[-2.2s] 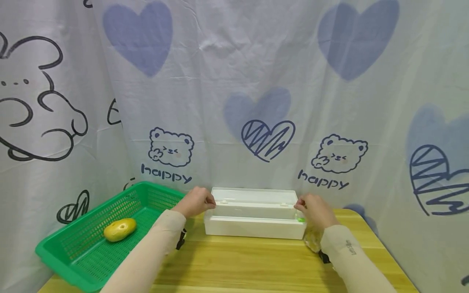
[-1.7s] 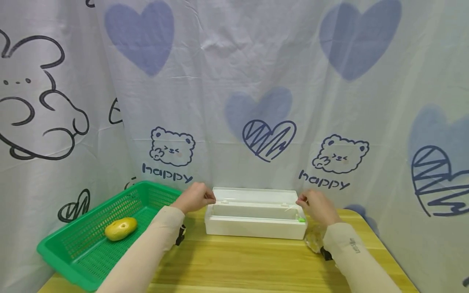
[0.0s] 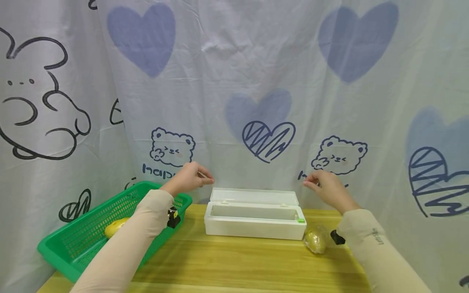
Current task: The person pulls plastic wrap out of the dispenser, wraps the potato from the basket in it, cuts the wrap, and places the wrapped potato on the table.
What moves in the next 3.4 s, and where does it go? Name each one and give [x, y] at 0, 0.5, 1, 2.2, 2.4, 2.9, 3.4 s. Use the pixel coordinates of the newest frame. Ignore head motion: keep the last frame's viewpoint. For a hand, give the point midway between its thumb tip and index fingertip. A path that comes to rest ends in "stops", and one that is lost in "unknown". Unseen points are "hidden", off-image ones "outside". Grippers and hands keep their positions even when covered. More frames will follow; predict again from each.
clear plastic wrap sheet: [257, 198] [258, 194] [258, 190] [260, 179] stops
left hand: [213, 180] [213, 174] [214, 167] [215, 147] [215, 143] [215, 136] [211, 146]
right hand: [299, 182] [301, 177] [304, 170] [311, 152] [311, 149] [314, 143] [319, 151]

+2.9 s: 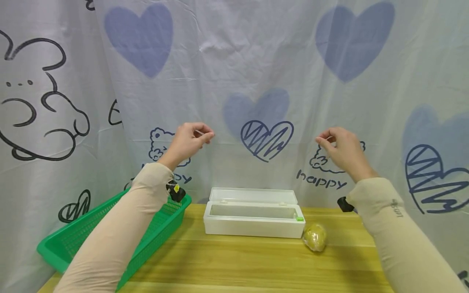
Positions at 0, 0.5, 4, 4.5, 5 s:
clear plastic wrap sheet: [260, 173] [259, 175] [257, 266] [256, 272] [256, 272]
left hand: [214, 136] [210, 145] outside [200, 291] [180, 247]

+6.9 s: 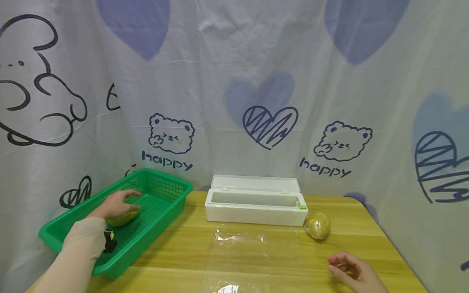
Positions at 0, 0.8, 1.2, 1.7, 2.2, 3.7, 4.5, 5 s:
yellow potato: [123, 216] [124, 214] [124, 215] [124, 215] [125, 212] [163, 186] [212, 212] [239, 235]
left hand: [145, 199] [137, 207] [137, 207] [137, 207] [139, 203] [174, 183] [220, 211] [245, 232]

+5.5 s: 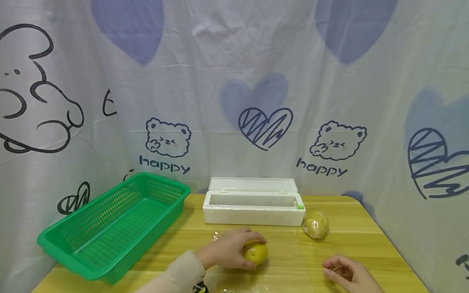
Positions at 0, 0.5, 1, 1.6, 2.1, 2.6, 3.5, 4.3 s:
clear plastic wrap sheet: [256, 262] [256, 262] [256, 262] [256, 262] [256, 262] [256, 262] [256, 260] [256, 253]
left hand: [258, 249] [263, 254] [264, 254] [260, 251] [240, 248] [210, 285] [205, 283] [206, 259]
right hand: [317, 259] [317, 260] [316, 260] [315, 260] [308, 267] [304, 284] [304, 290] [303, 269]

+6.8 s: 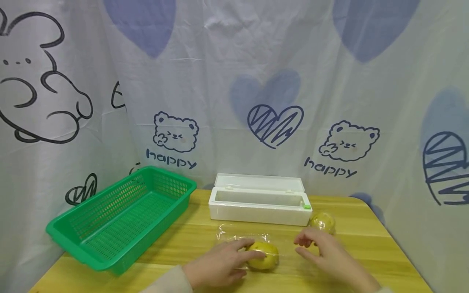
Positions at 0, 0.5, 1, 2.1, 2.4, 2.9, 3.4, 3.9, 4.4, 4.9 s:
yellow potato: [262, 256] [262, 255] [262, 255] [261, 256] [261, 255] [261, 254] [260, 252] [260, 248] [261, 244] [262, 237]
clear plastic wrap sheet: [262, 248] [261, 247] [261, 246] [260, 239] [260, 237] [260, 236] [260, 233] [260, 232] [260, 229] [260, 228]
left hand: [253, 257] [252, 255] [250, 252] [254, 252] [253, 253] [252, 252] [252, 249] [254, 244] [253, 239] [255, 227]
right hand: [289, 242] [266, 257] [265, 253] [264, 250] [264, 249] [262, 254] [262, 247] [263, 241] [262, 235] [263, 228]

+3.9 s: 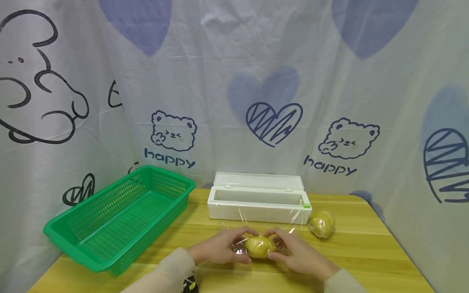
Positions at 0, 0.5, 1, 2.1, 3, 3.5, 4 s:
yellow potato: [259, 247] [260, 243] [261, 236] [257, 231] stops
clear plastic wrap sheet: [259, 231] [259, 229] [259, 227] [256, 227] [250, 227] [249, 228] [259, 227]
left hand: [253, 243] [252, 238] [254, 226] [252, 224] [229, 220] [229, 214] [254, 224]
right hand: [262, 240] [261, 234] [262, 227] [257, 224] [257, 221] stops

